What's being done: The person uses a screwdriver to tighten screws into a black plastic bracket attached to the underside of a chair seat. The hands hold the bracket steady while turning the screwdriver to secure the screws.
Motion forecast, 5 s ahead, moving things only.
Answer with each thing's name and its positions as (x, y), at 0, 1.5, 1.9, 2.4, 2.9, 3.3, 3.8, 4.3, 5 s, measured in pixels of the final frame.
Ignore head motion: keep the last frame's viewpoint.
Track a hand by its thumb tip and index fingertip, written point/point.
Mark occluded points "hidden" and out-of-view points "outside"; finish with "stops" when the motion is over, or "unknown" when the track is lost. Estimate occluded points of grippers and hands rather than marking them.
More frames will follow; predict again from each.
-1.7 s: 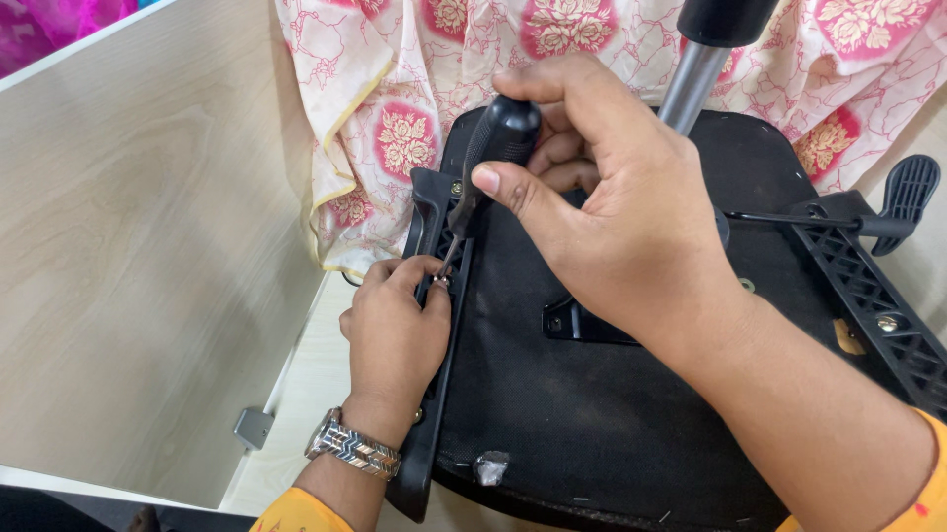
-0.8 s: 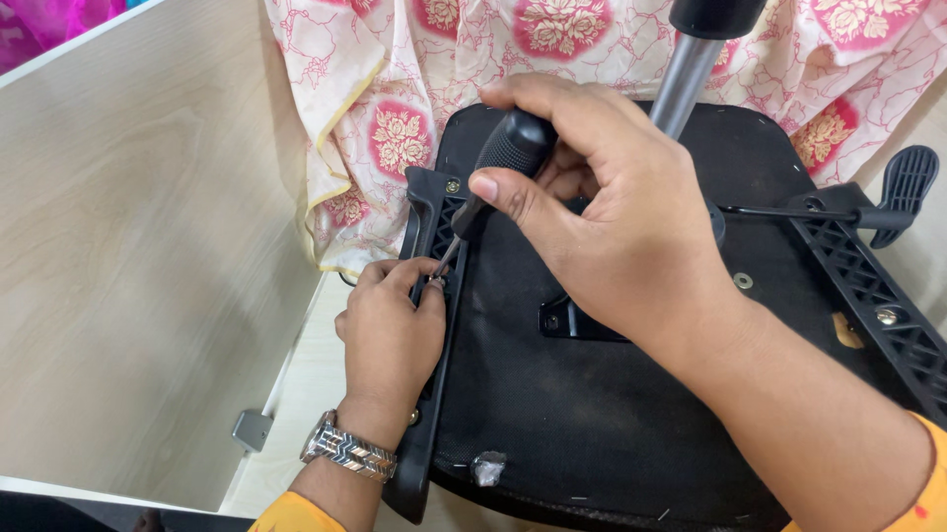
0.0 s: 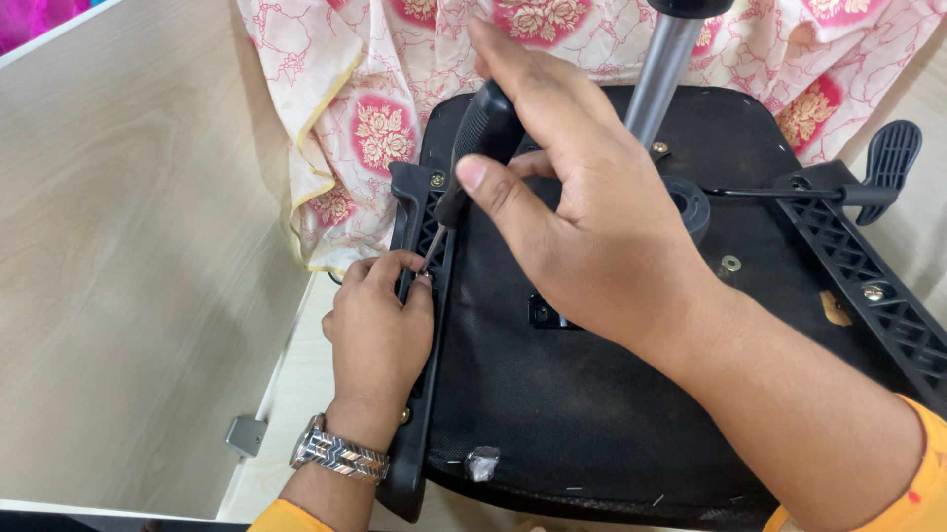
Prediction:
black-handled screwdriver: (466, 166) (441, 183) (458, 165) (457, 170) (473, 166) (481, 181) (478, 177) (473, 170) (479, 177)
right hand: (465, 170)/(471, 33) (433, 198)/(416, 64) (450, 169)/(453, 49) (459, 182)/(456, 37) (465, 157)/(497, 31) (450, 166)/(472, 83) (467, 159)/(488, 61) (466, 159)/(483, 51) (462, 152)/(487, 109)

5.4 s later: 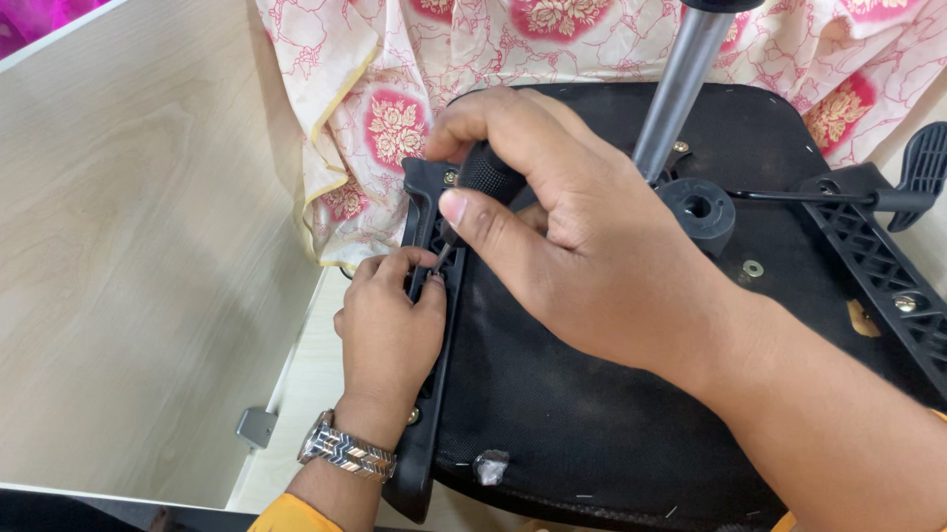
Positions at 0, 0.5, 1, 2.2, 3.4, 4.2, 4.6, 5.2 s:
black-handled screwdriver: (473, 192) (503, 185) (496, 182) (477, 169) (515, 186) (502, 204) (507, 192) (474, 194)
right hand: (460, 207)/(445, 140) (473, 158)/(502, 104) (457, 185)/(489, 99) (468, 180)/(480, 74) (521, 192)/(519, 90) (486, 204)/(497, 131) (480, 191)/(506, 125) (452, 198)/(461, 111)

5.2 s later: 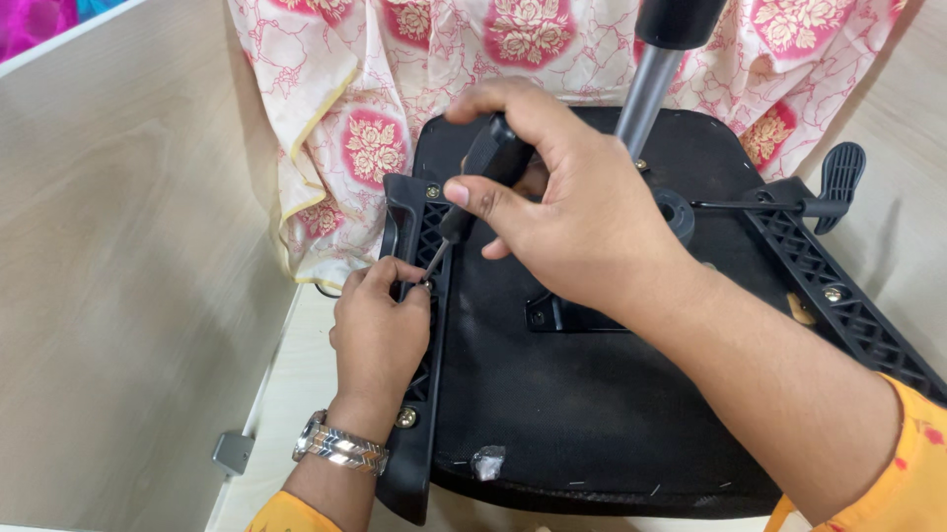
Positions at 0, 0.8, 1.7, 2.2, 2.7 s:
black-handled screwdriver: (473, 189) (457, 172) (438, 181) (418, 193) (449, 189)
right hand: (454, 192)/(461, 113) (422, 172)/(446, 85) (388, 180)/(429, 109) (380, 183)/(389, 139) (422, 139)/(441, 133)

